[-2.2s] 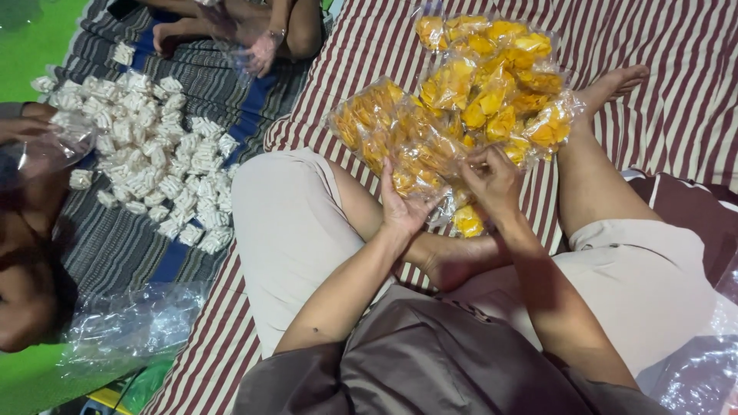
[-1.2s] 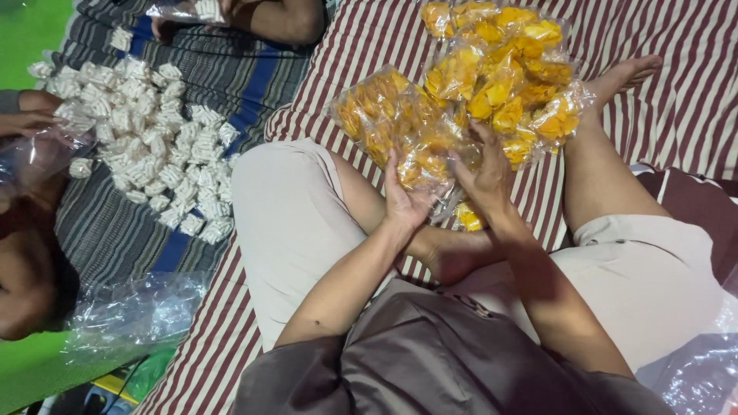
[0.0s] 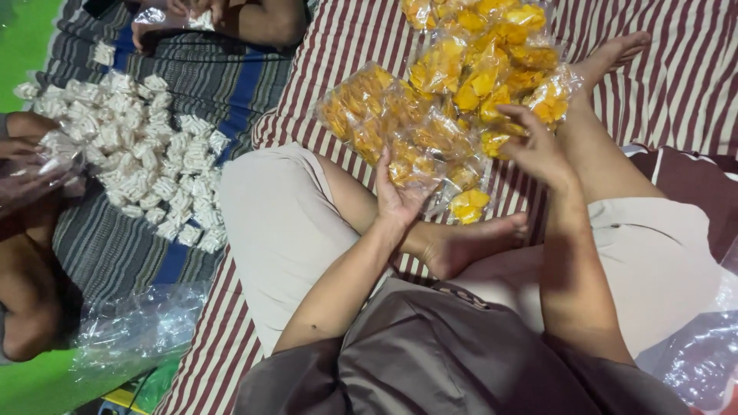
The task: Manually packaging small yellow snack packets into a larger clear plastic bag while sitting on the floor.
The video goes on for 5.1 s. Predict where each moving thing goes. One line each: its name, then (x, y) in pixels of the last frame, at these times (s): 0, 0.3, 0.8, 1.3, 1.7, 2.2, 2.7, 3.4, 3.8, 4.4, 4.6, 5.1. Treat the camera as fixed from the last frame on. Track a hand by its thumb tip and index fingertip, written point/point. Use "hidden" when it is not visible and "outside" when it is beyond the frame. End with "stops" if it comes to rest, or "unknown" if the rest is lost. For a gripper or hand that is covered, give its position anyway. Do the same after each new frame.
small yellow snack packet: (497, 143) (497, 141) (537, 138) (523, 142) (536, 155) (496, 173) (474, 168) hidden hidden hidden hidden hidden
left hand: (383, 146)/(409, 145) (381, 148)/(409, 147) (388, 154)/(397, 153) (389, 140)/(417, 141) (393, 141)/(419, 142) (394, 142)/(422, 143) (390, 142)/(418, 143) (388, 145)/(414, 146) (391, 149)/(410, 153) (390, 145)/(414, 145) (388, 146)/(410, 146) (398, 146)/(418, 149)
right hand: (494, 155)/(495, 111) (498, 154)/(514, 127) (542, 157)/(549, 115) (520, 144)/(537, 119) (509, 156)/(537, 134) (463, 173)/(465, 159) (452, 175)/(461, 150) (446, 171)/(441, 155) (447, 170)/(438, 160) (424, 198)/(420, 192) (422, 196)/(414, 189) (424, 195)/(425, 175)

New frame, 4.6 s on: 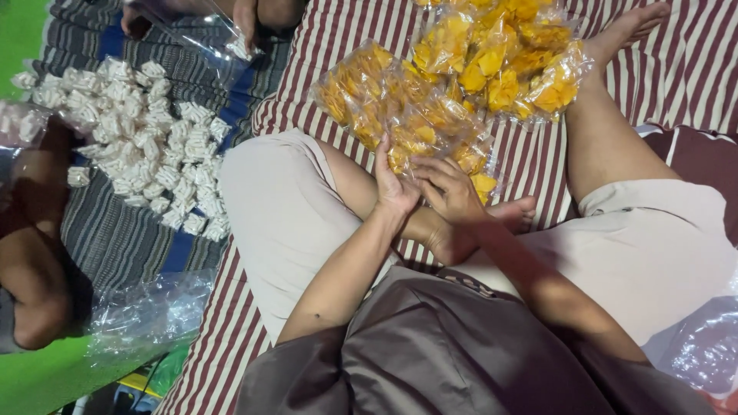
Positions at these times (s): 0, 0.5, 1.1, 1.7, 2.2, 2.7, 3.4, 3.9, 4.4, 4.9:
large clear plastic bag of yellow snack packets: (392, 108) (397, 110) (401, 103) (403, 103) (401, 105) (402, 106) (412, 139) (409, 110) (382, 97) (379, 101)
left hand: (382, 132)/(406, 131) (392, 132)/(413, 135) (408, 132)/(410, 139) (412, 132)/(408, 142) (414, 134)/(407, 142) (414, 131)/(405, 139) (338, 127)/(381, 146) (397, 143)/(352, 60) (382, 97)/(348, 42) (361, 71)/(352, 73)
right hand: (417, 182)/(409, 174) (419, 181)/(420, 160) (424, 176)/(421, 149) (425, 175)/(423, 153) (510, 147)/(503, 129) (478, 165)/(493, 137) (471, 141)/(480, 114) (463, 88)/(462, 76) (428, 97)/(423, 65) (427, 91)/outside

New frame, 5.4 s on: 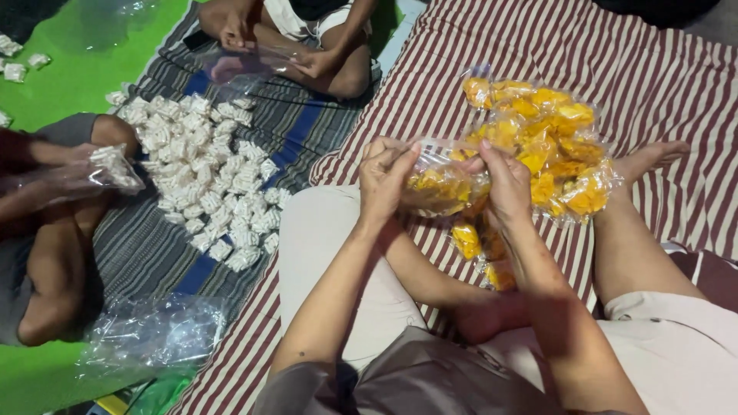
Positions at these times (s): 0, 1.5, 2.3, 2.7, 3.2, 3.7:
large clear plastic bag of yellow snack packets: (441, 180) (430, 175) (416, 181) stops
left hand: (422, 150)/(420, 166) (436, 206)/(430, 143) (425, 203)/(417, 155) (418, 198)/(410, 162) stops
right hand: (487, 144)/(472, 168) (429, 199)/(432, 152) (421, 207)/(430, 160) (428, 203)/(436, 160) stops

